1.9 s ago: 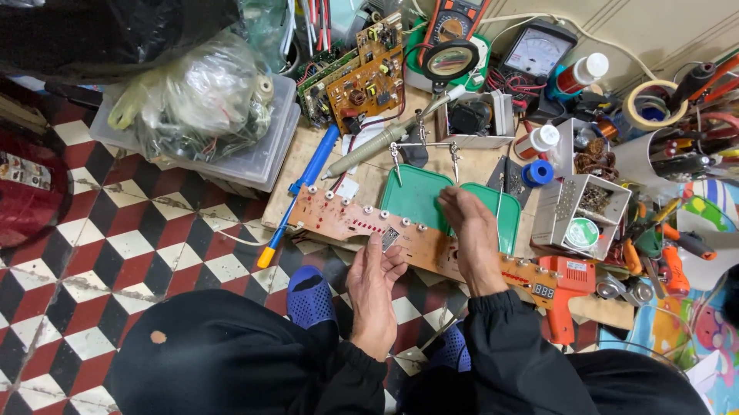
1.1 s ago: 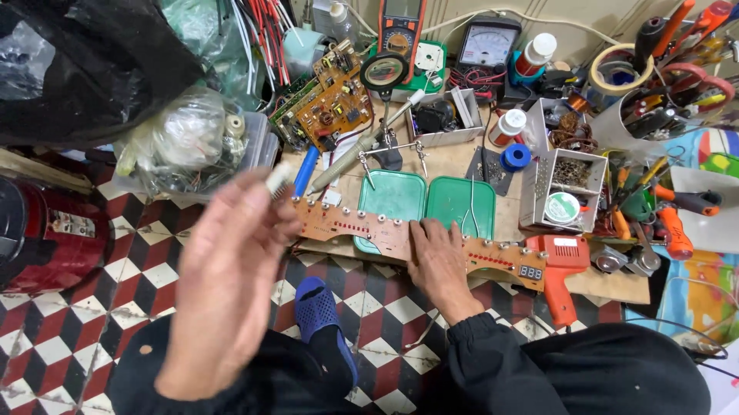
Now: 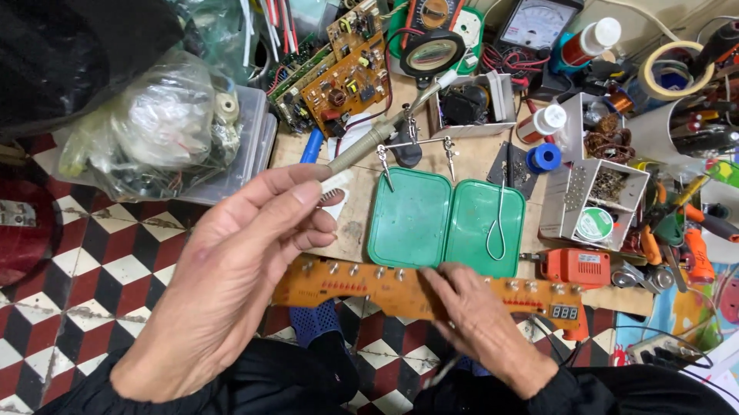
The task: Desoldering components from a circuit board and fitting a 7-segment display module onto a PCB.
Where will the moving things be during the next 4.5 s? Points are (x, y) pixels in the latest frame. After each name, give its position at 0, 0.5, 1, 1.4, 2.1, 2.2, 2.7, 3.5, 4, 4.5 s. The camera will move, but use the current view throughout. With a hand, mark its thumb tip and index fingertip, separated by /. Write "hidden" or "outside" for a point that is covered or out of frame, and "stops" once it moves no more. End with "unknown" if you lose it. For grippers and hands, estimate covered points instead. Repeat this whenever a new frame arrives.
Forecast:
three-digit 7-segment display module: (333, 189) (344, 174) (347, 182) (350, 183) (349, 188) (350, 189) (352, 186) (407, 171) (446, 179) (468, 181)
long orange circuit board with LEDs and springs: (423, 295) (414, 308) (428, 273) (429, 266) (422, 261) stops
left hand: (305, 196)/(333, 179) (320, 193)/(337, 167) (343, 203)/(350, 161) (344, 204)/(350, 167) (342, 202)/(355, 167) (339, 204)/(355, 169) (349, 203)/(358, 170) (389, 172)/(399, 167) (440, 162)/(439, 182) (459, 171)/(457, 185)
right hand: (439, 315)/(424, 264) (430, 331)/(413, 282) (442, 301)/(431, 253) (446, 290)/(438, 248) (448, 235)/(447, 228) (440, 232)/(442, 226) (431, 230)/(431, 221) (442, 220)/(443, 211) (649, 228)/(646, 232) (646, 230)/(631, 237)

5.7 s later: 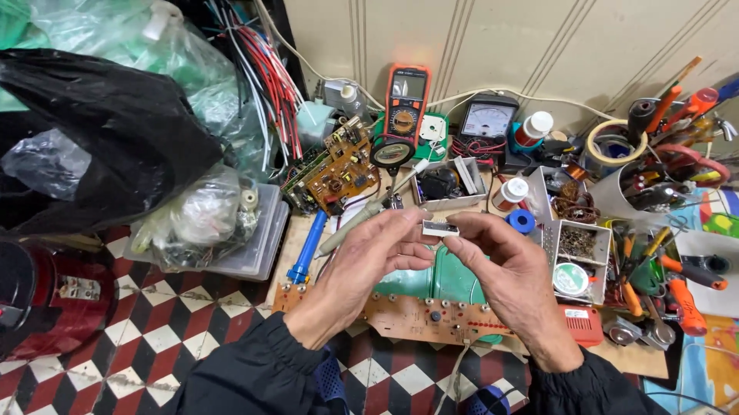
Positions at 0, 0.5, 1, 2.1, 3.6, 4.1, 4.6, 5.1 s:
left hand: (411, 217)/(431, 223) (434, 248)/(438, 221) (431, 254)/(435, 225) (428, 248)/(432, 230) (423, 243)/(431, 235) stops

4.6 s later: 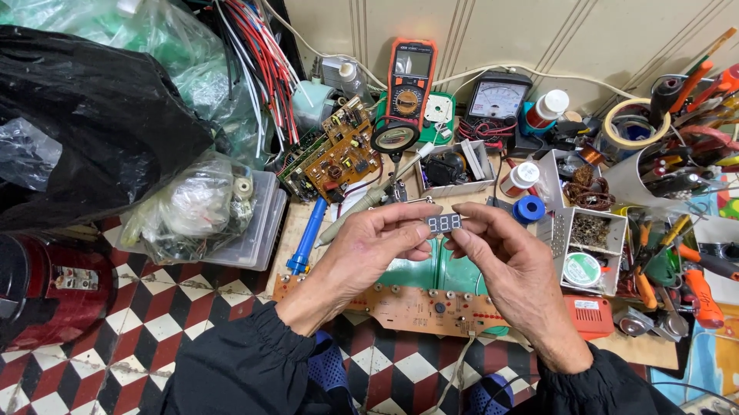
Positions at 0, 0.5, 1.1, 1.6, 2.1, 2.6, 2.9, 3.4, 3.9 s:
right hand: (461, 241)/(457, 209) (461, 242)/(456, 211) (459, 244)/(454, 214) (453, 247)/(449, 216) (453, 249)/(450, 217) stops

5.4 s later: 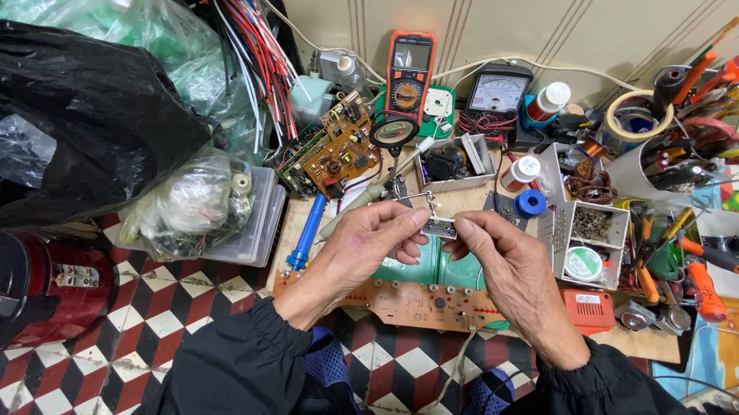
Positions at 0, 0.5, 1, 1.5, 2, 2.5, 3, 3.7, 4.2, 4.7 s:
left hand: (418, 220)/(425, 229) (420, 217)/(428, 233) (418, 213)/(429, 242) (416, 216)/(428, 231) (417, 216)/(427, 228) (417, 216)/(423, 231) (418, 216)/(426, 236) (418, 221)/(427, 223) (419, 229)/(432, 214) (416, 228)/(433, 212)

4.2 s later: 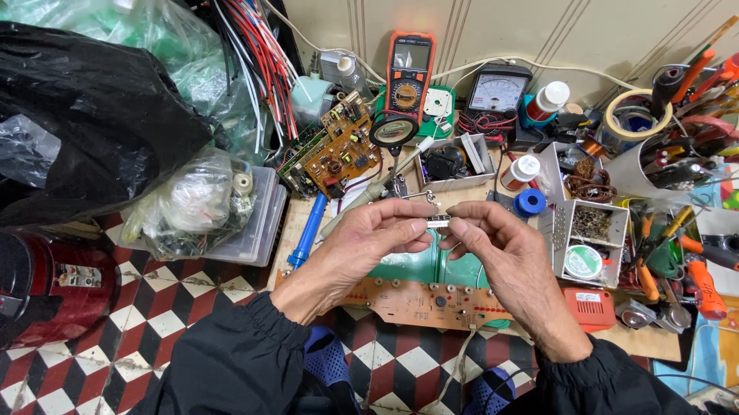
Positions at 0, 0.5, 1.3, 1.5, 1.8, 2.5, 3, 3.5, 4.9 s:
left hand: (418, 229)/(432, 214) (416, 228)/(433, 212) (415, 229)/(431, 213) (415, 230)/(432, 214) (415, 231)/(431, 214) (414, 232)/(431, 215) (418, 231)/(434, 214) (430, 239)/(427, 191) (407, 240)/(413, 208)
right hand: (456, 228)/(447, 216) (458, 228)/(449, 217) (457, 229)/(448, 220) (458, 230)/(448, 221) (457, 230)/(448, 221) (457, 230)/(447, 221) (461, 230)/(452, 221) (567, 218)/(569, 194) (620, 256)/(617, 250)

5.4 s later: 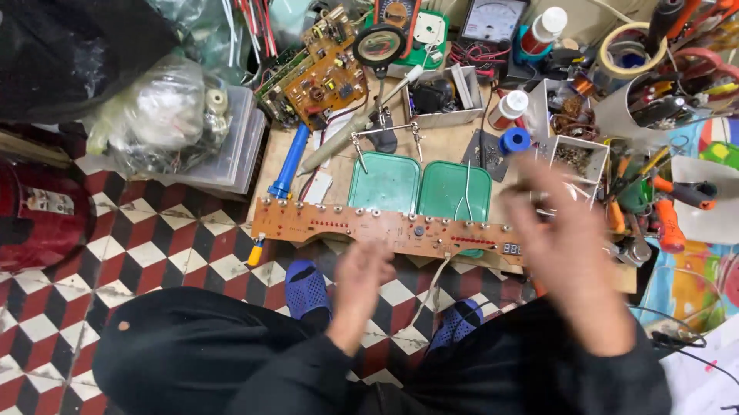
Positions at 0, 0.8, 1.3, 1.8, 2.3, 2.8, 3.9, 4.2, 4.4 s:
left hand: (378, 250)/(384, 243) (353, 240)/(347, 238) (352, 230)/(349, 236) (340, 239)/(343, 237) (368, 246)/(356, 237) (355, 243)/(358, 232) (367, 244)/(358, 234) (353, 240)/(354, 237) (350, 240)/(354, 237)
right hand: (512, 202)/(513, 160) (407, 260)/(401, 268) (425, 248)/(417, 260) (423, 248)/(416, 259) (420, 252)/(413, 261) (423, 252)/(416, 262) (420, 251)/(414, 264) stops

